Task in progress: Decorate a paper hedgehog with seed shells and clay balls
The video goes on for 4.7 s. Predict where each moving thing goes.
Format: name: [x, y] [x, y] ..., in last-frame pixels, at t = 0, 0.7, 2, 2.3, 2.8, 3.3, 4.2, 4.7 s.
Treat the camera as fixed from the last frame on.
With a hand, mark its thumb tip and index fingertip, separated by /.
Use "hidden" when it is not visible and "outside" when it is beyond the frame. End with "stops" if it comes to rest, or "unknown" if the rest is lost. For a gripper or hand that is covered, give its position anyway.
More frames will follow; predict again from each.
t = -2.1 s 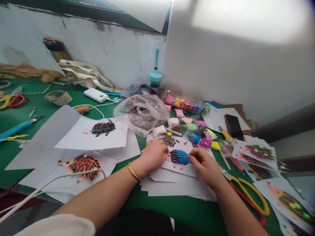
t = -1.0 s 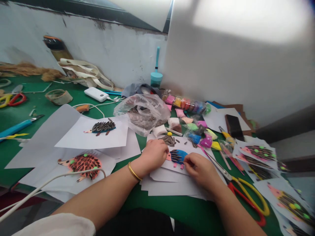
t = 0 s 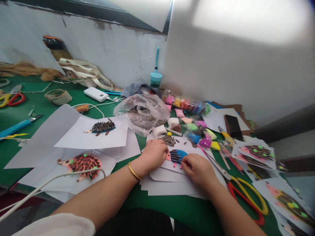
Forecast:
dark sunflower seed shell: [178, 141] [178, 141] [178, 141] [178, 141] [176, 138] [176, 139] [185, 144] [182, 149]
right hand: [184, 162]/[184, 165] [184, 162]/[184, 165] [191, 154]/[187, 154] [191, 145]/[187, 143] [177, 140]/[174, 137] [176, 140]/[174, 139] [187, 146]/[183, 144] [184, 149]/[182, 150]

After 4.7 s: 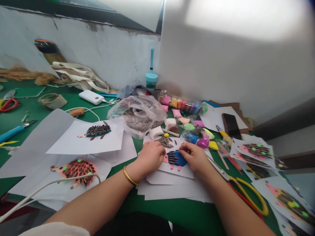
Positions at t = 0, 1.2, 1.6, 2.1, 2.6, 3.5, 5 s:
dark sunflower seed shell: hidden hidden hidden hidden hidden [168, 139] [182, 152]
right hand: [181, 150]/[179, 151] [179, 150]/[177, 152] [179, 150]/[176, 153] [178, 150]/[176, 153] [178, 150]/[175, 152] [171, 142]/[167, 141] [184, 151]/[183, 152]

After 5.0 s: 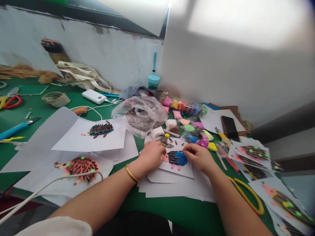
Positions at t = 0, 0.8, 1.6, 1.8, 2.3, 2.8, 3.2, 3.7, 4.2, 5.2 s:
right hand: [185, 151]/[183, 152] [181, 151]/[180, 154] [180, 151]/[178, 153] [180, 152]/[178, 153] [180, 152]/[178, 153] [180, 150]/[176, 149] [180, 150]/[176, 150] [181, 149]/[177, 149] [196, 146]/[189, 137] [190, 149]/[184, 147]

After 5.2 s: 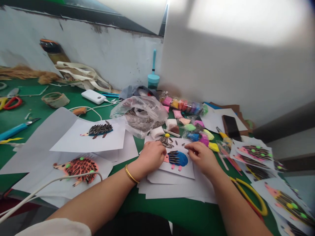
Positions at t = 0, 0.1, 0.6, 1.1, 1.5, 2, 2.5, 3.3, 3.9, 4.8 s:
dark sunflower seed shell: [185, 147] [184, 150] [181, 154] stops
right hand: [190, 150]/[184, 148] [189, 152]/[183, 151] [185, 156]/[181, 156] [184, 156]/[180, 156] [183, 156]/[178, 156] [182, 155]/[177, 156] [183, 156]/[181, 156] stops

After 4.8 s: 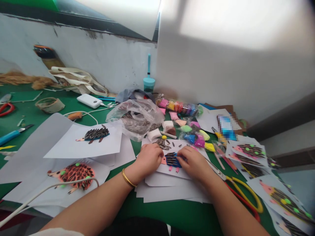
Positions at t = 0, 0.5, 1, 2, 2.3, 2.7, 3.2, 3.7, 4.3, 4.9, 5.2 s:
dark sunflower seed shell: hidden [188, 146] [186, 145] [181, 157] [179, 157] [178, 158] [178, 158] [178, 159] hidden hidden hidden
right hand: [178, 156]/[178, 158] [195, 146]/[192, 146] [188, 145]/[186, 145] [183, 157]/[181, 159] [182, 157]/[180, 160] [181, 158]/[180, 160] [180, 158]/[179, 160] [180, 158]/[179, 161] [194, 148]/[191, 145] [191, 148]/[189, 148] [189, 152]/[184, 146]

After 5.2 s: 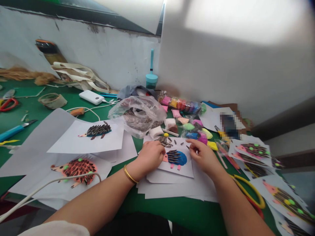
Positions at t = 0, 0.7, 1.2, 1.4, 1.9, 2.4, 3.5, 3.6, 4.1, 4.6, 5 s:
dark sunflower seed shell: [188, 147] [185, 157] [183, 158] [182, 158] [182, 158] [181, 159] hidden hidden hidden hidden hidden
right hand: [191, 149]/[186, 144] [187, 158]/[184, 159] [185, 159]/[184, 160] [185, 158]/[184, 160] [184, 158]/[183, 161] [184, 158]/[183, 161] [196, 146]/[195, 149] [202, 143]/[200, 144] [193, 146]/[192, 147] [193, 146]/[192, 147] [195, 147]/[191, 143]

